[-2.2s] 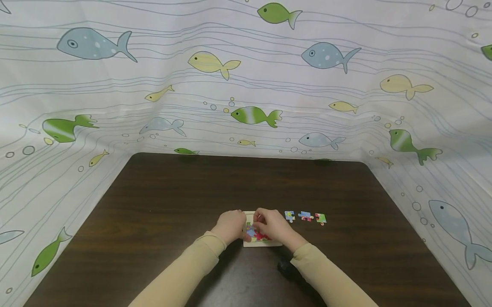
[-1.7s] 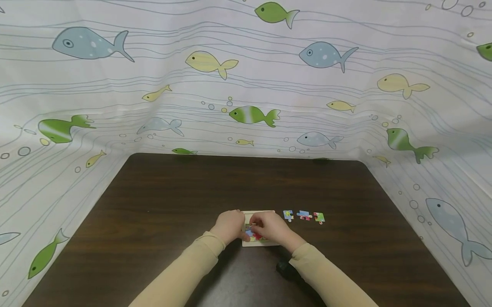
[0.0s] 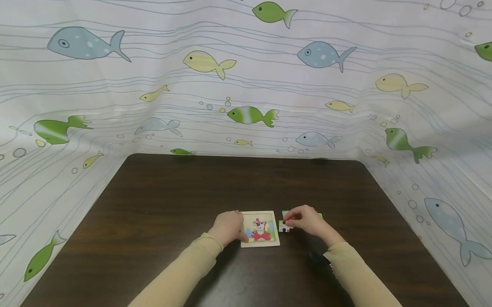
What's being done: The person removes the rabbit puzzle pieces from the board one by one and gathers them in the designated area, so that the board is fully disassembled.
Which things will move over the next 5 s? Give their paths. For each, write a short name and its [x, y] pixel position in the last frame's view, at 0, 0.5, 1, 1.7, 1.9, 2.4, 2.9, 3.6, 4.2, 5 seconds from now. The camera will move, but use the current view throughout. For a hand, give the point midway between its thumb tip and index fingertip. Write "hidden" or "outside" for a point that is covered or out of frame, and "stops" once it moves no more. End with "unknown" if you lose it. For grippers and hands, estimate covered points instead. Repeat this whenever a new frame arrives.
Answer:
right hand: [282, 224] [288, 228] [287, 227] [287, 226] [285, 224] [274, 223] [257, 224] [252, 228] stops

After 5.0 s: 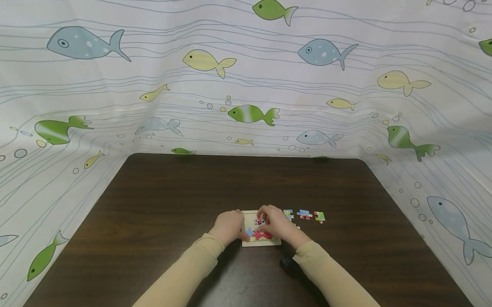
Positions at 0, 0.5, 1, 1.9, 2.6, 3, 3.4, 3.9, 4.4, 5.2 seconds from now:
rabbit face puzzle piece: [260, 223] [261, 222] [262, 223] [268, 222] [284, 225] [288, 225] [297, 224] [307, 228] stops
right hand: [253, 226] [253, 225] [254, 225] [263, 218] [279, 218] [284, 218] [294, 217] [305, 222] stops

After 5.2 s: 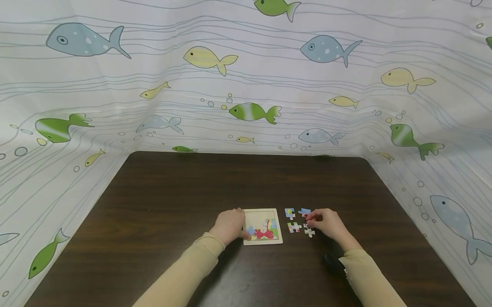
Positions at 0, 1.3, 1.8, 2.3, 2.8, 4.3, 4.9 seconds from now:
right hand: [305, 224] [278, 220] [269, 226] [267, 227] stops

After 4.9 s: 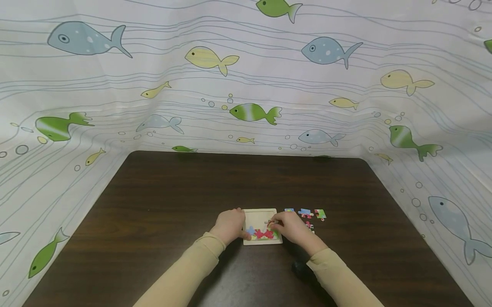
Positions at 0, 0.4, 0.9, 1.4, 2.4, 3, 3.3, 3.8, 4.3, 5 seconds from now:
white, yellow and blue puzzle piece: [271, 223] [281, 216] [298, 219] [312, 223] [324, 232] stops
right hand: [266, 229] [275, 216] [294, 216] [308, 221] [323, 232] [323, 232] [323, 233] [323, 231] [314, 222] [276, 222]

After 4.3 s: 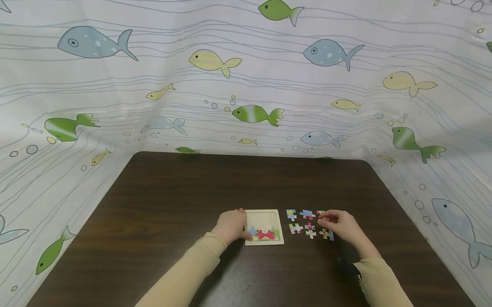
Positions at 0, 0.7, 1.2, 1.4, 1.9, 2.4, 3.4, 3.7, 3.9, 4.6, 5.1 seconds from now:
blue and yellow corner puzzle piece: [253, 234] [253, 234] [253, 234] [253, 234] [253, 234] [253, 233] [253, 233] [253, 233] [255, 232] [273, 230] [284, 235]
right hand: [316, 223] [278, 223] [256, 224] [253, 227] [247, 233] [250, 234] [250, 232] [250, 230] [251, 227] [270, 225] [281, 230]

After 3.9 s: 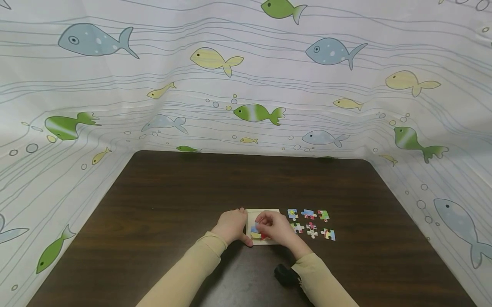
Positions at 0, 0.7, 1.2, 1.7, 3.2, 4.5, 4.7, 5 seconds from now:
blue and yellow corner puzzle piece: [256, 232] [274, 230] [285, 235] [299, 242] [301, 244] hidden hidden hidden
right hand: [253, 227] [271, 225] [283, 230] [295, 237] [297, 239] [263, 231] [259, 232] [257, 234]

